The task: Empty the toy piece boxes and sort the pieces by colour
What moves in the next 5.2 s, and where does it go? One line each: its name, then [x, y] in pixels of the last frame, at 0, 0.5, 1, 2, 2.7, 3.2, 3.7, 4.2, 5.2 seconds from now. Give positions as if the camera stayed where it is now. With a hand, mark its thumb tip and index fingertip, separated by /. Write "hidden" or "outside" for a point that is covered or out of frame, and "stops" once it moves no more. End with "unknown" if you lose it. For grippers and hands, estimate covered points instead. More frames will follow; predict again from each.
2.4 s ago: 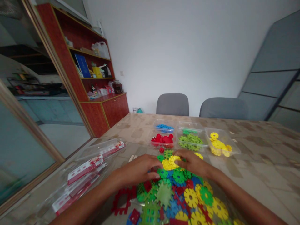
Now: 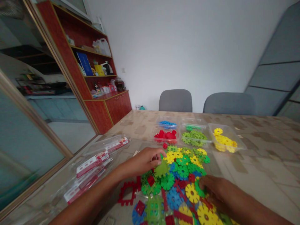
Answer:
light green toothed square piece: [162, 169] [169, 180] [180, 168] [200, 132] [195, 135] [195, 135] hidden hidden hidden
left hand: [161, 163]/[166, 161] [151, 185]/[153, 168] [156, 182]/[162, 172] [151, 192]/[158, 173] [153, 181]/[161, 169] [164, 206]/[170, 185] [172, 191]/[171, 179] [174, 207]/[174, 176] [173, 201]/[177, 179]
right hand: [208, 198]/[206, 197] [182, 187]/[179, 180] [186, 165]/[185, 167] [201, 131]/[201, 129] [208, 169]/[203, 167] [205, 194]/[194, 182] [203, 198]/[194, 184] [196, 195]/[190, 189] [188, 188]/[180, 183]

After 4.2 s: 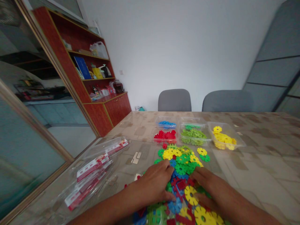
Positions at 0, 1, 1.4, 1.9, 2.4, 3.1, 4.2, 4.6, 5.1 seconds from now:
blue toy piece: hidden hidden hidden [170, 186] [169, 189] [179, 181] [169, 123] stops
left hand: [175, 208]/[174, 176] [173, 201]/[177, 179] [172, 181]/[177, 179] [168, 197]/[179, 187] [168, 202]/[174, 192] [186, 194]/[184, 181] unknown
right hand: [196, 194]/[190, 188] [188, 188]/[181, 182] [195, 181]/[194, 188] [193, 185]/[179, 176] [198, 194]/[184, 174] [184, 179]/[190, 185] [198, 168]/[200, 176] [205, 191]/[196, 179] [207, 187]/[202, 185]

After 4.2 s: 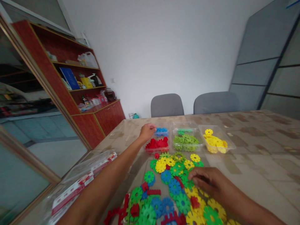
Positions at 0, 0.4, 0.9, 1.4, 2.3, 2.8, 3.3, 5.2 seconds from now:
bunch of yellow flower discs: hidden [193, 219] [193, 219] [193, 219] [195, 214] [195, 212] [193, 205] [215, 143]
green flower disc: [148, 214] [148, 214] [148, 214] [148, 214] [148, 214] [147, 219] [147, 206] [148, 209]
right hand: [191, 179]/[194, 188] [200, 205]/[190, 192] [202, 199]/[197, 198] outside/[195, 204] outside/[180, 197] outside/[180, 206] [188, 198]/[191, 204] [217, 173]/[214, 169]

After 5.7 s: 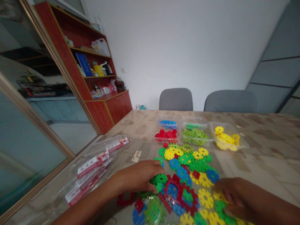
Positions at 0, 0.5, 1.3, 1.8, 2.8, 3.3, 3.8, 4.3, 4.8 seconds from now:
bunch of green flower discs: hidden hidden [186, 161] [195, 164] [198, 170] [197, 169] [204, 148] [194, 123] [190, 127]
left hand: [157, 196]/[162, 184] [156, 196]/[159, 184] [155, 172]/[159, 168] [155, 172]/[160, 168] [160, 172]/[165, 164] [161, 172]/[165, 166] [160, 173]/[166, 166] [157, 176]/[162, 168] [161, 173]/[166, 167]
right hand: [227, 208]/[218, 198] [205, 194]/[200, 192] [167, 178]/[166, 175] [197, 161]/[200, 169] [203, 175]/[200, 168] [199, 175]/[199, 167] [200, 148]/[204, 145] [199, 113]/[200, 113] [212, 167]/[215, 170]

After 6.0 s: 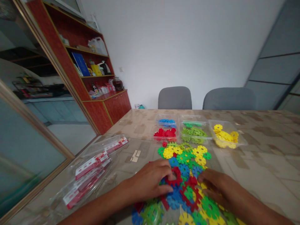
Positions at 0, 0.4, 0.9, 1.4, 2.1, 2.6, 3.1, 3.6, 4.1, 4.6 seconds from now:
red toothed square frame: [174, 178] [185, 186] [189, 191] [181, 175] [164, 133] [166, 133] [167, 132] [167, 132] hidden hidden
red toothed square frame: [190, 194] [192, 194] [195, 199] [190, 179] [169, 133] [170, 133] [170, 133] [170, 133] hidden hidden
bunch of yellow flower discs: hidden hidden hidden hidden hidden hidden [222, 201] [219, 177] [213, 171] [250, 212]
left hand: [174, 193]/[172, 184] [187, 211]/[186, 191] [194, 212]/[203, 191] [183, 184]/[190, 168] [159, 130]/[158, 128] [165, 131]/[164, 128] [178, 167]/[180, 165] unknown
right hand: [204, 189]/[205, 192] [202, 183]/[204, 192] [207, 180]/[209, 187] [207, 179]/[208, 186] [207, 181]/[211, 186] [208, 176]/[211, 184] [232, 209]/[221, 192] [219, 179]/[219, 176] [212, 177]/[209, 169] [261, 219]/[230, 199]

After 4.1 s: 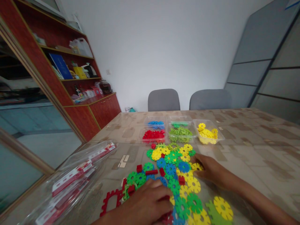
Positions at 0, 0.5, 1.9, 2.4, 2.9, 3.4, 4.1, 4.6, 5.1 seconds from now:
bunch of yellow flower discs: [196, 167] [225, 200] [207, 135] stops
small yellow flower disc: hidden hidden [184, 158] [184, 158] [184, 158] [184, 158] [183, 151] [176, 152] [173, 157]
left hand: outside/[174, 213] outside/[177, 214] [138, 168]/[142, 163] [139, 196]/[146, 179] [146, 177]/[144, 182] [145, 184]/[153, 178] [145, 178]/[149, 175] [142, 174]/[144, 172] [142, 176]/[144, 173]
right hand: [196, 173]/[194, 166] [235, 205]/[211, 191] [210, 127]/[212, 128] [194, 183]/[202, 185] [192, 180]/[200, 183] [188, 171]/[188, 171] [184, 163]/[184, 160] [172, 159]/[173, 155] [172, 165]/[171, 159]

